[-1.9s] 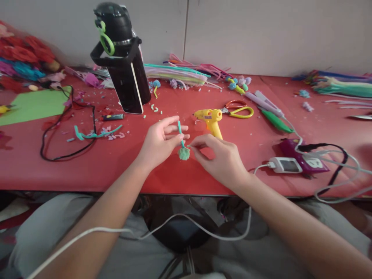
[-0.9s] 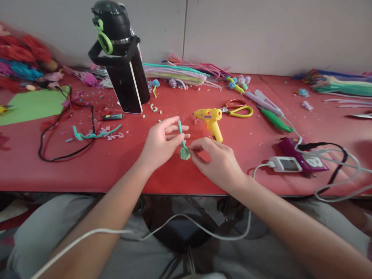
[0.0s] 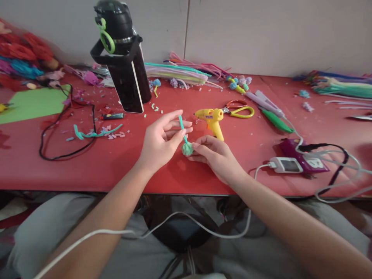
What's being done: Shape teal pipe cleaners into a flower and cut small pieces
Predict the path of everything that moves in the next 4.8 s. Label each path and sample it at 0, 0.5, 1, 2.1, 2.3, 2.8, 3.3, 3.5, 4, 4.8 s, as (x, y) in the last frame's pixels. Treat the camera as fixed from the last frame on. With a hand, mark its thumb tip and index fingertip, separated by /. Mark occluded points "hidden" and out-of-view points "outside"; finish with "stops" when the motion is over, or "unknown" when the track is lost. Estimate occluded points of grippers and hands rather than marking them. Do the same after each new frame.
teal pipe cleaner flower: (187, 147) (187, 148) (187, 148) (172, 142) (165, 137) (169, 141) (169, 140) (168, 138) (150, 133) (146, 132)
yellow hot glue gun: (212, 116) (212, 116) (212, 116) (213, 118) (210, 126) (204, 137) (204, 137) (204, 138) (217, 120) (216, 120)
left hand: (188, 131)/(184, 112) (189, 133)/(186, 114) (189, 134)/(187, 114) (171, 127)/(172, 109) (164, 124)/(162, 107) (166, 126)/(165, 107) (166, 125)/(165, 107) (165, 124)/(163, 105) (146, 117)/(139, 98) (142, 117)/(137, 98)
right hand: (190, 143)/(196, 147) (189, 145)/(197, 148) (188, 147)/(197, 149) (208, 134)/(212, 136) (204, 140)/(207, 147) (196, 148)/(209, 163) (196, 148)/(208, 163) (195, 149)/(208, 163) (210, 129)/(220, 125) (157, 108)/(156, 108)

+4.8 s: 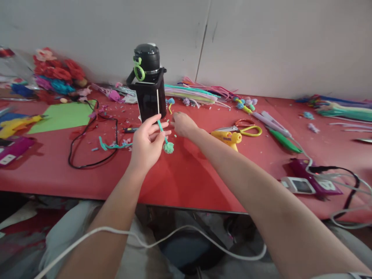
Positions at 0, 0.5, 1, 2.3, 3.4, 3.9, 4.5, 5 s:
teal pipe cleaner flower: (168, 146) (187, 156) (198, 164) (202, 166) (203, 164) (204, 163) stops
left hand: (165, 133)/(163, 117) (185, 141)/(182, 124) (200, 149)/(196, 132) (203, 151)/(200, 134) (203, 149)/(199, 133) (204, 149)/(199, 134) (203, 147)/(199, 132) (206, 150)/(203, 134)
right hand: (173, 124)/(172, 123) (213, 159)/(212, 161) (215, 160)/(212, 161) (211, 165)/(207, 167) (212, 165)/(207, 167) (213, 165)/(208, 167) (213, 159)/(213, 160) (210, 163)/(209, 163)

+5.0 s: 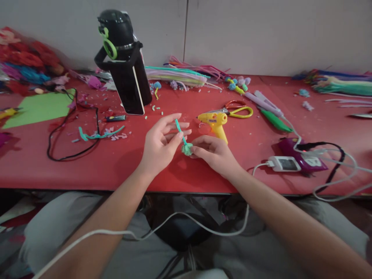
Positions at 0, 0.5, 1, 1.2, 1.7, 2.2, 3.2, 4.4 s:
teal pipe cleaner flower: (187, 147) (187, 148) (187, 149) (187, 149) (183, 146) (170, 139) (153, 136) (180, 150)
small light green pipe cleaner piece: hidden hidden hidden hidden hidden hidden (155, 111) (191, 151)
left hand: (185, 134)/(182, 118) (186, 136)/(184, 118) (186, 136)/(185, 119) (187, 137)/(184, 119) (182, 133)/(180, 116) (165, 124)/(160, 108) (148, 123)/(148, 109) (179, 135)/(180, 122)
right hand: (190, 148)/(191, 149) (189, 148)/(192, 149) (188, 150)/(191, 151) (188, 150)/(191, 151) (196, 145)/(196, 149) (225, 134)/(239, 143) (154, 113)/(161, 117) (190, 154)/(189, 150)

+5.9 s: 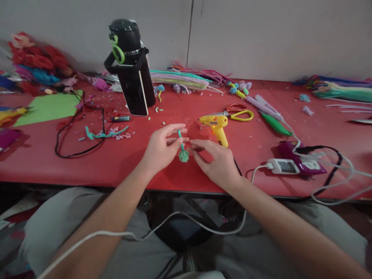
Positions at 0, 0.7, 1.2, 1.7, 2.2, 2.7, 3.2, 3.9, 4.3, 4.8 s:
teal pipe cleaner flower: (184, 154) (184, 154) (183, 148) (188, 146) (189, 148) (190, 148) (190, 149) (186, 142) (177, 132) (169, 129)
left hand: (183, 140)/(186, 127) (182, 140)/(186, 127) (181, 135)/(184, 122) (188, 133)/(189, 122) (189, 137)/(193, 125) (191, 138)/(195, 126) (192, 138)/(196, 127) (183, 133)/(179, 112) (168, 129)/(167, 122) (165, 127)/(168, 116)
right hand: (196, 152)/(187, 145) (195, 154)/(185, 145) (196, 152)/(187, 148) (192, 146)/(197, 147) (192, 147)/(198, 148) (193, 149)/(199, 148) (192, 149)/(201, 148) (193, 148)/(198, 149) (193, 146)/(195, 144) (197, 143)/(202, 156)

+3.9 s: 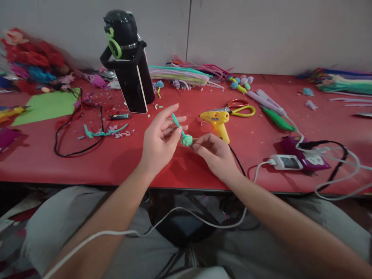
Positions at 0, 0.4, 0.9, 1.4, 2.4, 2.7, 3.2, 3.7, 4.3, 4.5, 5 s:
teal pipe cleaner flower: (186, 139) (177, 129) (169, 126) (166, 125) (174, 134) (174, 124) (152, 113) (157, 116) (227, 82) (225, 94) (222, 89)
left hand: (183, 129)/(178, 108) (168, 126)/(167, 118) (165, 124)/(167, 113) (163, 123)/(165, 109) (166, 114)/(156, 106) (164, 103)/(154, 97) (137, 103)/(129, 103) (142, 101)/(135, 108) (216, 67)/(214, 72) (218, 77)/(216, 82) (200, 87)/(202, 81)
right hand: (194, 145)/(199, 146) (193, 143)/(195, 140) (198, 139)/(203, 153) (193, 144)/(194, 155) (200, 148)/(200, 156) (181, 145)/(181, 152) (199, 141)/(197, 159) (186, 145)/(191, 155) (181, 162)/(188, 167) (181, 160)/(189, 167) (183, 153)/(189, 163)

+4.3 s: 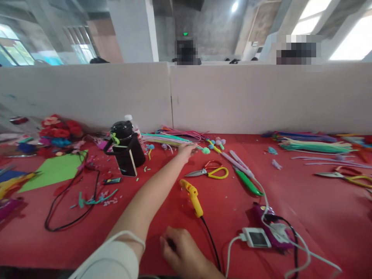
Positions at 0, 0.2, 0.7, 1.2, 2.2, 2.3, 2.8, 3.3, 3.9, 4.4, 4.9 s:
left hand: (195, 141)/(195, 143) (199, 145)/(199, 146) (183, 158)/(184, 154) (165, 179)/(167, 176) (175, 188)/(172, 189) (175, 189)/(172, 190) (173, 186)/(174, 188) (172, 187)/(169, 192) (171, 182)/(170, 188) (175, 185)/(171, 190) (171, 187)/(173, 190)
right hand: (160, 243)/(167, 250) (160, 242)/(167, 251) (161, 237)/(166, 247) (165, 207)/(168, 212) (173, 187)/(175, 190) (172, 188)/(175, 192) (172, 185)/(177, 198) (170, 185)/(177, 200) (170, 185)/(178, 199) (172, 185)/(184, 195) (172, 183)/(183, 196)

